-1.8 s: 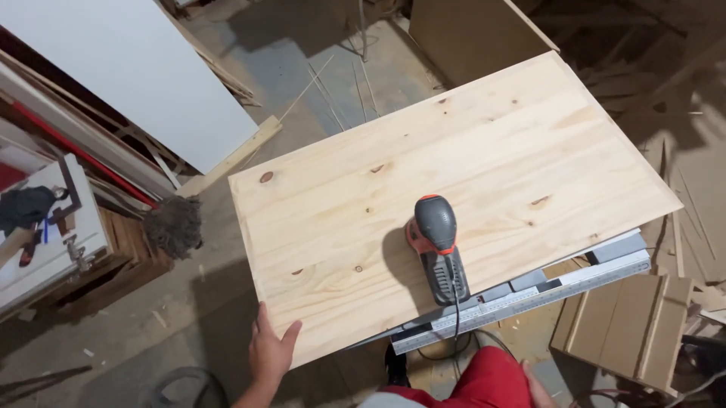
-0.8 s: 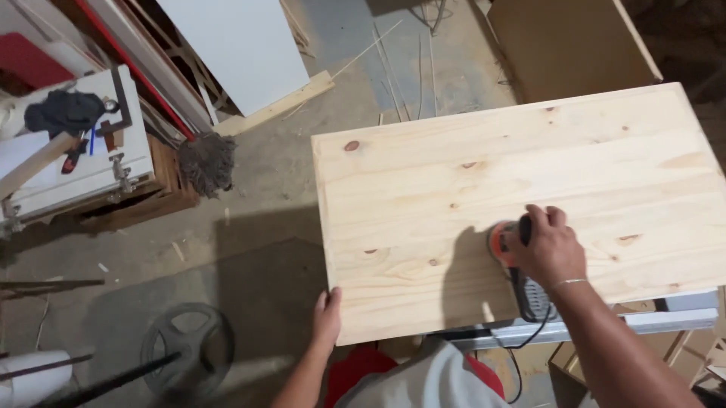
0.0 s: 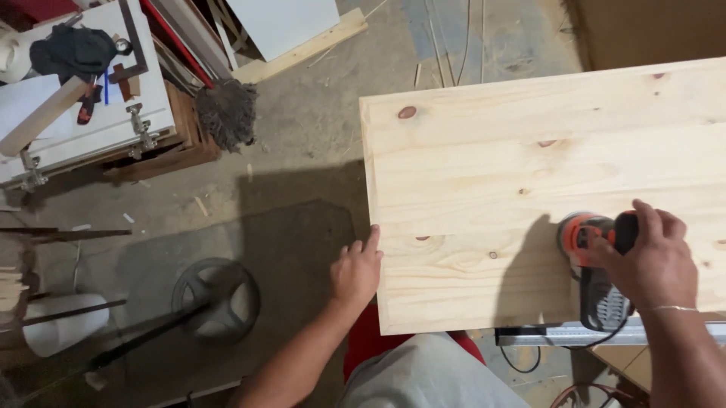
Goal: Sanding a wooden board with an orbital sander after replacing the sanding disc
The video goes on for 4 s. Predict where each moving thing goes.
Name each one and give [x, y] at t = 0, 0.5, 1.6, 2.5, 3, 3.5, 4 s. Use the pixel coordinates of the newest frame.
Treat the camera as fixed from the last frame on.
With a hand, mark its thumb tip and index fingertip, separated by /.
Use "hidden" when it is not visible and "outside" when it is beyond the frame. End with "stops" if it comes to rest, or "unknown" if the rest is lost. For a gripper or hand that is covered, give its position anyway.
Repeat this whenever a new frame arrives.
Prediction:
orange and black orbital sander: [597, 258] [598, 253] [565, 180] [554, 176] [556, 207] [566, 266] [578, 295]
worn dark maroon sanding disc: hidden hidden hidden hidden hidden [568, 238] [599, 264]
left hand: [379, 253]/[373, 225] [395, 257]/[384, 227] [486, 220]/[469, 172] [488, 221]/[471, 171] [489, 210]/[470, 177] [580, 264]/[577, 228] [624, 279]/[623, 239]
right hand: [595, 241]/[636, 204] [599, 239]/[638, 206] [559, 164]/[578, 120] [547, 160]/[571, 122] [576, 195]/[610, 156] [622, 265]/[632, 237] [629, 281]/[605, 258]

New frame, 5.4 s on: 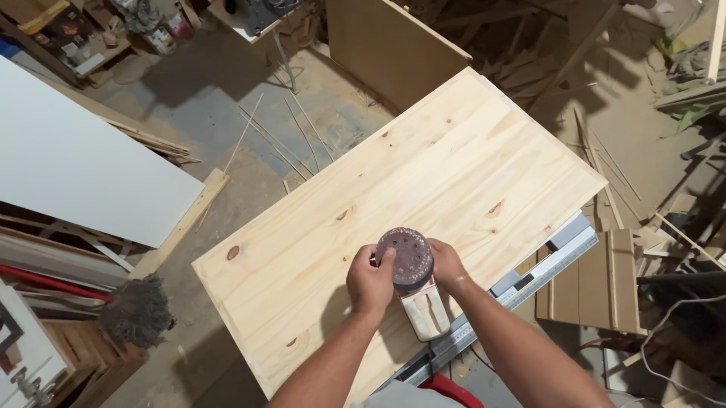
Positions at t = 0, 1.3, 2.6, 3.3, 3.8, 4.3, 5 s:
worn dark maroon sanding disc: [404, 256] [370, 301] outside outside outside hidden hidden
left hand: [390, 252]/[382, 253] [337, 313]/[341, 299] outside outside unknown
right hand: [424, 243]/[416, 247] [447, 294]/[443, 281] outside outside outside unknown

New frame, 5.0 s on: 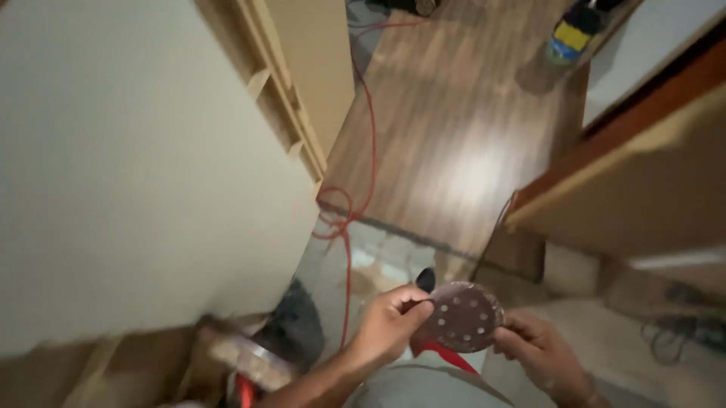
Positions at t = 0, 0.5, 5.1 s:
worn dark maroon sanding disc: [462, 316] [512, 57] outside
left hand: [428, 302]/[430, 309] [482, 58]/[484, 58] outside
right hand: [494, 330]/[487, 335] [534, 74]/[533, 80] outside

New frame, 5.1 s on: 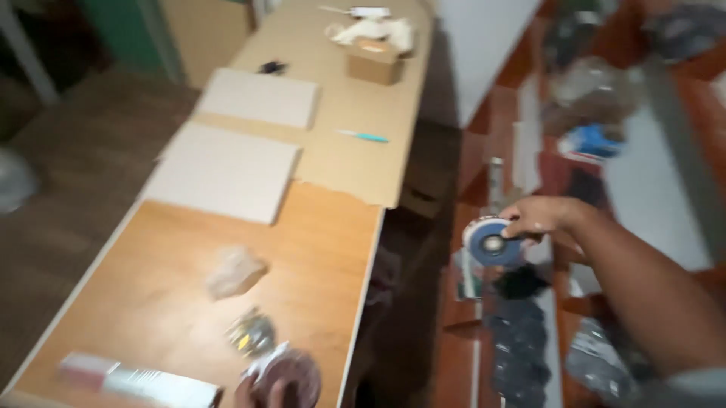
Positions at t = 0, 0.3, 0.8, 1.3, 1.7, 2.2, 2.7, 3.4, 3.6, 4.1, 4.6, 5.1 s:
worn dark maroon sanding disc: [289, 380] [262, 392] hidden hidden hidden [283, 407] stops
blue flap disc: [491, 241] [329, 314] [289, 349] [246, 387] [256, 382] [299, 322] [289, 306] stops
grey and black cutting discs: hidden hidden outside outside [286, 387] [341, 304] [320, 345] [324, 296] [309, 243] stops
small pink sanding disc with white back: hidden hidden hidden hidden hidden hidden hidden [256, 368] [265, 376] [285, 397] outside outside
stack of maroon and white sanding discs: [481, 224] [320, 304] [227, 388] [263, 362] [281, 344] [336, 274] [305, 314] [241, 375] [249, 381] [266, 407] [291, 407] outside
left hand: [285, 391]/[258, 377] outside/[264, 377] outside/[237, 393] outside/[240, 388] [237, 394]/[238, 376] [298, 355]/[295, 329] [308, 347]/[311, 341] [231, 391]/[242, 380] [233, 401]/[247, 390] outside outside outside
right hand: [508, 242]/[503, 240] [347, 323]/[335, 306] outside/[250, 401] [287, 397]/[287, 361] [304, 365]/[307, 358] [357, 299]/[361, 289] [341, 314]/[331, 313] [342, 286]/[341, 283] [335, 301]/[335, 290] [292, 375]/[280, 381] outside/[247, 402] [292, 384]/outside

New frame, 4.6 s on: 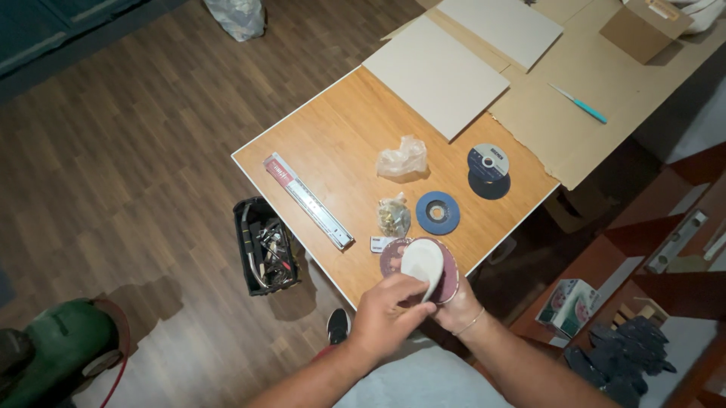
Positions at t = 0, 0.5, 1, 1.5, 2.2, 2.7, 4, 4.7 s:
small pink sanding disc with white back: [422, 265] [428, 270] [404, 249] [404, 256] hidden hidden hidden [396, 269]
stack of maroon and white sanding discs: [438, 273] [432, 268] [420, 255] [461, 236] [435, 250] [407, 256] [381, 264] [361, 294]
left hand: [431, 304]/[428, 287] [437, 308]/[432, 290] [426, 287]/[401, 251] [392, 269]/[402, 250] [425, 250]/[412, 227] [388, 275]/[384, 278] [355, 225]/[364, 227] [356, 270]/[359, 259]
right hand: [429, 268]/[402, 250] [474, 251]/[406, 243] [432, 254]/[414, 252] [481, 238]/[476, 235] [452, 260]/[436, 257] [441, 254]/[424, 250] [407, 284]/[404, 269] [376, 315]/[377, 309]

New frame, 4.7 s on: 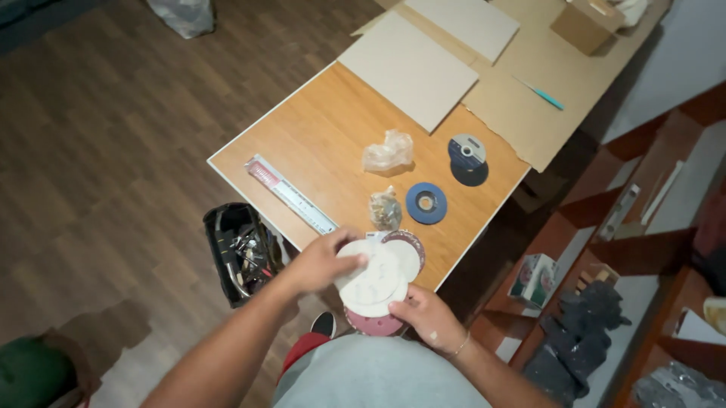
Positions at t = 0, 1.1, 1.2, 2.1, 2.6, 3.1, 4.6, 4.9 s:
small pink sanding disc with white back: [403, 260] [403, 260] [403, 260] [403, 260] [403, 260] [403, 260] [463, 230] [464, 227]
stack of maroon and white sanding discs: [372, 283] [378, 279] [388, 272] [386, 276] [377, 284] [360, 297] [358, 283] [350, 285]
left hand: [368, 260]/[368, 249] [362, 274]/[361, 265] [372, 277]/[368, 271] [376, 298]/[374, 295] [374, 309]/[371, 307] [356, 303]/[350, 312] [355, 280]/[349, 290] [347, 281]/[341, 291]
right hand: [388, 303]/[386, 297] [418, 268]/[414, 265] [419, 268]/[416, 265] [406, 282]/[398, 281] [394, 286]/[388, 288] [385, 296]/[376, 290] [484, 236]/[487, 236] [411, 253]/[434, 229]

